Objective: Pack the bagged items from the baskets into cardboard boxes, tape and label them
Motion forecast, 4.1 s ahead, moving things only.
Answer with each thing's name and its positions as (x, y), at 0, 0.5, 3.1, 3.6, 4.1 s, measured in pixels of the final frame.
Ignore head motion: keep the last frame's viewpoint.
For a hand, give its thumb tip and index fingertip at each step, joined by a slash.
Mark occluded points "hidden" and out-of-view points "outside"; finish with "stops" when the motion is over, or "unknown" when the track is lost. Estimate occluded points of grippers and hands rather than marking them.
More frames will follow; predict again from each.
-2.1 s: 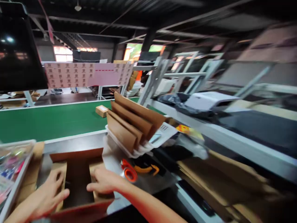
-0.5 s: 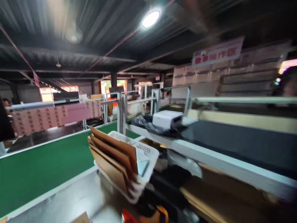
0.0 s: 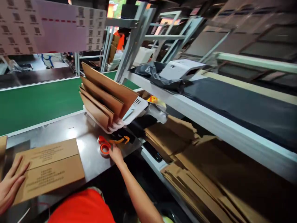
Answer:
cardboard box: hidden (55, 170) (59, 174) (51, 175) (48, 174)
orange tape dispenser: (105, 147) (84, 142) (30, 176) (115, 159) (94, 161)
right hand: (110, 148)/(110, 142) (88, 143)/(88, 135) (50, 173)/(39, 172) (127, 161)/(114, 160) (104, 163)/(94, 162)

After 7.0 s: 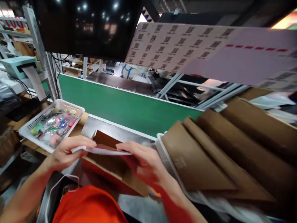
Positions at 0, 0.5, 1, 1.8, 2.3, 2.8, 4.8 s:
cardboard box: (114, 168) (112, 169) (115, 164) (115, 164) (116, 167) (113, 170) (112, 161)
white plastic basket: (52, 125) (56, 126) (59, 123) (134, 120) (132, 121) (131, 116) hidden
printed paper card: (101, 151) (112, 163) (112, 163) hidden hidden hidden hidden
bunch of colorful bagged items: (54, 126) (57, 127) (58, 123) (130, 124) (126, 129) (116, 138) (114, 157)
left hand: (81, 145)/(85, 142) (47, 138)/(44, 141) (42, 137)/(39, 133) (96, 126)/(96, 128) (88, 145)/(92, 141) (85, 153)/(90, 147) (105, 150)/(113, 144)
right hand: (124, 152)/(116, 145) (120, 155)/(117, 144) (99, 125)/(99, 119) (180, 122)/(179, 123) (190, 110)/(189, 108) (194, 106)/(196, 104) unknown

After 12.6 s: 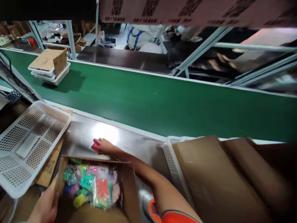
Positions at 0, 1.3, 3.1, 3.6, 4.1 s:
cardboard box: (95, 192) (95, 175) (102, 188) (97, 199) (95, 204)
orange tape dispenser: (152, 209) (152, 209) (163, 220) (109, 206) (109, 207)
bunch of colorful bagged items: (92, 185) (98, 164) hidden hidden hidden
small pink bagged item: (95, 147) (97, 162) hidden hidden hidden
left hand: (58, 188)/(62, 172) (87, 178)/(94, 153) (85, 159)/(86, 146) (86, 171)/(89, 161) (101, 180)/(95, 192)
right hand: (97, 150)/(95, 144) (112, 189)/(117, 178) outside/(181, 205) (119, 217)/(105, 199) (117, 222)/(104, 197)

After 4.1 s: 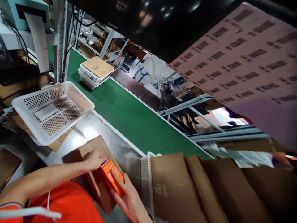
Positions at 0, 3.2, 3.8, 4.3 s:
cardboard box: (100, 173) (98, 164) (92, 156) (92, 155)
orange tape dispenser: (113, 177) (140, 217) (118, 200) (121, 201)
left hand: (109, 158)/(103, 165) (101, 133)/(89, 137) (99, 133)/(89, 137) (94, 135)/(89, 140)
right hand: (115, 188)/(110, 170) outside/(124, 201) (118, 212)/(112, 193) (118, 206)/(114, 188)

